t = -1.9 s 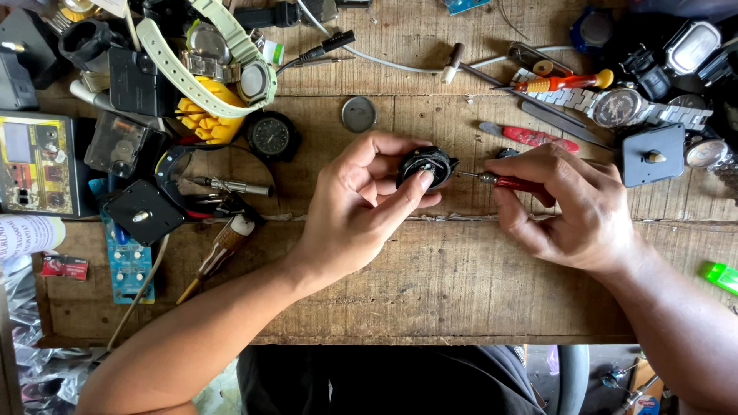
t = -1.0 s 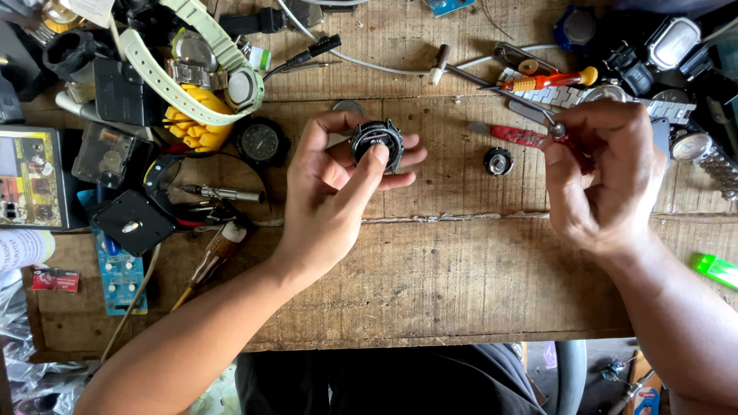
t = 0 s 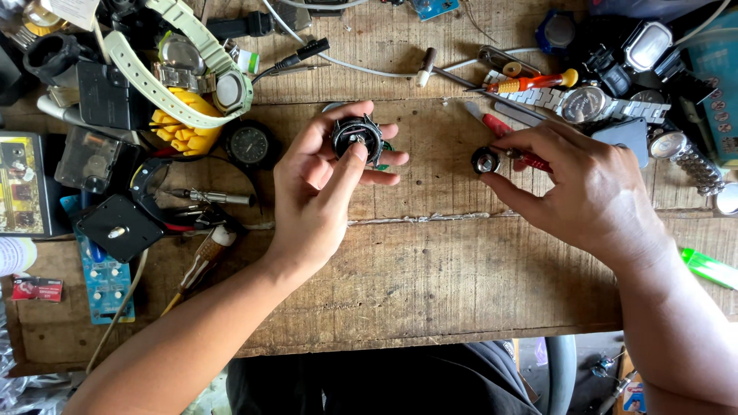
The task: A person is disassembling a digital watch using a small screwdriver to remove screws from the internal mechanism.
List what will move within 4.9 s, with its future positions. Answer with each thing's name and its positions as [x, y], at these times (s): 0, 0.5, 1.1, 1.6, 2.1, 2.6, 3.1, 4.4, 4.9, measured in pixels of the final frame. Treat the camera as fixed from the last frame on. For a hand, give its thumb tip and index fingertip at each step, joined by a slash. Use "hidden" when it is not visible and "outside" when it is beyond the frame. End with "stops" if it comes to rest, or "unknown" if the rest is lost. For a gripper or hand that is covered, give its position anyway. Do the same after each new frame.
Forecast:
black watch case: [357, 138] [357, 141] [356, 143] [356, 145] [357, 146] [357, 149] [361, 144] [372, 149] [373, 149]
small red screwdriver: [528, 159] [523, 154] [516, 159] [514, 177] [517, 176] [519, 174] [498, 193] [474, 209] [463, 206]
black plastic spacer ring: [485, 160] [488, 161] [485, 153] [477, 167] [481, 169] [482, 165] [463, 178] [431, 183] [430, 184]
left hand: [363, 149]/[368, 110] [365, 151]/[370, 112] [365, 153]/[371, 119] [367, 155]/[372, 120] [367, 155]/[373, 125] [369, 159]/[372, 129] [372, 159]/[367, 100] [382, 166]/[380, 108] [383, 168]/[382, 108]
right hand: [487, 169]/[501, 146] [490, 173]/[506, 145] [489, 163]/[494, 149] [482, 179]/[480, 169] [482, 181]/[484, 150] [481, 176]/[483, 147] [458, 194]/[468, 157] [441, 205]/[442, 170] [442, 204]/[443, 182]

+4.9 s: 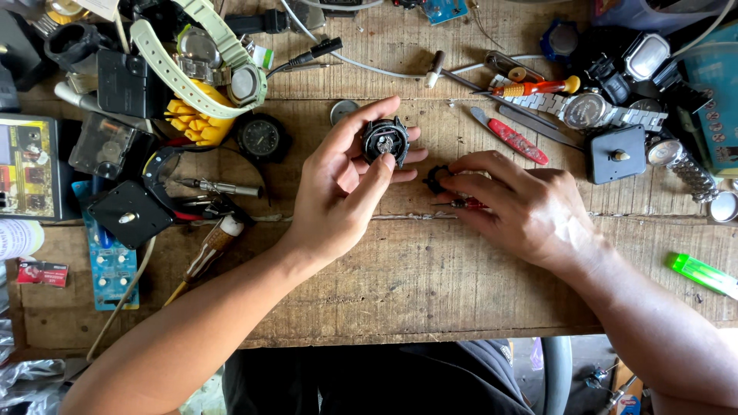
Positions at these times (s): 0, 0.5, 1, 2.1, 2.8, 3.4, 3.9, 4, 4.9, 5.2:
black watch case: [385, 142] [400, 149] [423, 164] [436, 175] [434, 176] [439, 181] [437, 181] [436, 178] stops
small red screwdriver: [468, 203] [504, 186] [508, 166] [487, 188] stops
black plastic spacer ring: [438, 179] [460, 160] [465, 168] [443, 173] hidden hidden hidden hidden hidden hidden
left hand: [395, 159]/[395, 103] [385, 170]/[409, 111] [415, 189]/[434, 128] [441, 200]/[456, 144] [438, 190]/[458, 138] [447, 194]/[471, 144] [446, 194]/[472, 146] [440, 192]/[466, 142] [428, 195]/[449, 134] [426, 200]/[449, 133]
right hand: [447, 201]/[449, 179] [475, 169]/[480, 158] [483, 174]/[485, 151] [460, 187]/[468, 171] [457, 191]/[458, 164] [459, 187]/[464, 170] [456, 187]/[464, 170] [455, 190]/[459, 168] [450, 188]/[457, 166] [456, 194]/[463, 169]

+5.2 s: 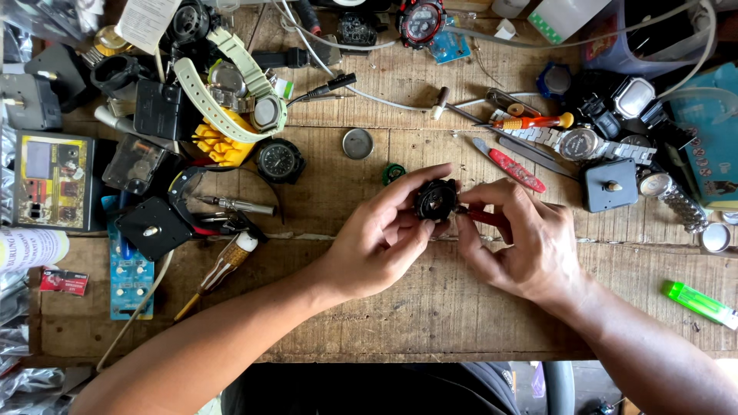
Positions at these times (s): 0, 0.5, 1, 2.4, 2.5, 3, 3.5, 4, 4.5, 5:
black watch case: [436, 199] [435, 199] [434, 200] [431, 194] [430, 194] [425, 188] [425, 189] [431, 194] [428, 197] [432, 202]
small red screwdriver: [481, 216] [476, 215] [476, 216] [494, 205] [491, 208] [491, 207] [493, 209] [500, 211] [498, 221] [495, 224]
left hand: [428, 224]/[450, 164] [432, 220]/[451, 165] [431, 216]/[449, 166] [432, 211]/[450, 165] [428, 209]/[448, 164] [436, 212]/[445, 159] [435, 209]/[443, 161] [437, 218]/[446, 167] [433, 218]/[443, 169] [437, 224]/[447, 173]
right hand: [455, 219]/[462, 196] [455, 216]/[460, 198] [451, 215]/[455, 196] [479, 205]/[484, 185] [474, 211]/[480, 189] [477, 212]/[482, 190] [480, 216]/[482, 191] [484, 216]/[484, 193] [466, 221]/[467, 201] [470, 220]/[471, 204]

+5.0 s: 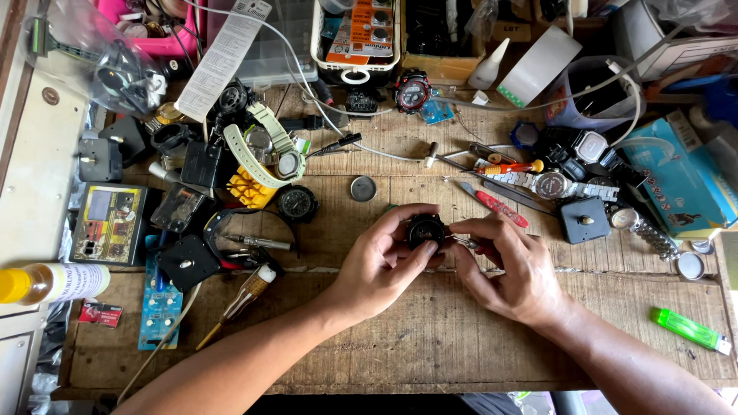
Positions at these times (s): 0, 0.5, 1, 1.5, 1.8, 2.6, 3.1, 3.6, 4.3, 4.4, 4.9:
black watch case: [426, 232] [424, 229] [420, 226] [407, 217] [407, 218] [411, 220] [413, 221] [416, 222] [423, 225] [426, 228] [426, 232]
small red screwdriver: [479, 247] [474, 235] [471, 234] [471, 236] [465, 238] [469, 243] [465, 244] [466, 244] [479, 240] [474, 241] [455, 253]
left hand: [431, 250]/[437, 207] [430, 250]/[435, 205] [426, 246]/[431, 202] [414, 235]/[413, 193] [415, 235]/[413, 192] [423, 238]/[421, 195] [424, 238]/[422, 196] [427, 243]/[427, 198] [433, 244]/[435, 198] [433, 247]/[435, 202] [429, 258]/[439, 209]
right hand: [458, 245]/[457, 231] [473, 242]/[465, 220] [463, 241]/[458, 219] [461, 241]/[458, 220] [457, 241]/[451, 223] [457, 246]/[453, 227] [455, 244]/[446, 229] [461, 245]/[453, 235] [461, 245]/[467, 224] [452, 240]/[456, 223] [436, 255]/[441, 228]

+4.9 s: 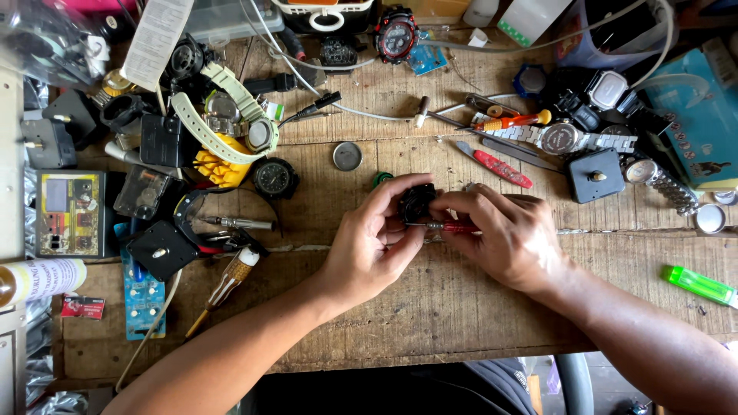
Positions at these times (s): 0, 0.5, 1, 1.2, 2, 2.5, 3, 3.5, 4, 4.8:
black watch case: [416, 204] [422, 205] [419, 206] [418, 203] [371, 175] [364, 180] [367, 183] [371, 184] [372, 184] [392, 190]
small red screwdriver: [450, 226] [447, 225] [447, 224] [448, 224] [457, 196] hidden hidden hidden outside [464, 204]
left hand: [421, 231]/[431, 177] [424, 235]/[434, 179] [422, 235]/[433, 178] [419, 232]/[429, 178] [384, 193]/[372, 148] [382, 198]/[376, 161] [382, 201]/[378, 164] [385, 202]/[381, 163] [386, 203]/[382, 163] [406, 213]/[401, 166]
right hand: [429, 229]/[433, 198] [430, 235]/[441, 203] [430, 235]/[443, 202] [429, 231]/[444, 203] [453, 203]/[454, 188] unknown

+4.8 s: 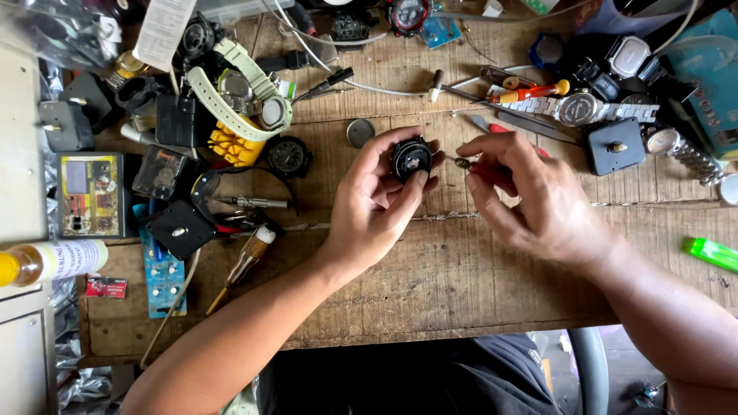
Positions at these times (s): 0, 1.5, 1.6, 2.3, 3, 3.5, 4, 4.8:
black watch case: [412, 159] [417, 162] [417, 162] [418, 162] [420, 163] [420, 161] [422, 163] [426, 166]
small red screwdriver: [484, 172] [465, 180] [465, 180] [469, 181] [469, 189] [473, 187] [479, 176] [483, 163]
left hand: [426, 182]/[420, 134] [428, 182]/[425, 137] [428, 182]/[425, 136] [427, 181]/[428, 138] [430, 182]/[430, 137] [429, 180]/[430, 137] [430, 183]/[432, 140] [436, 189]/[436, 146]
right hand: [473, 182]/[471, 155] [452, 185]/[445, 156] [452, 186]/[445, 157] [461, 187]/[451, 164] [462, 193]/[452, 176] [468, 196]/[461, 171] [471, 182]/[461, 162] [442, 179]/[461, 150]

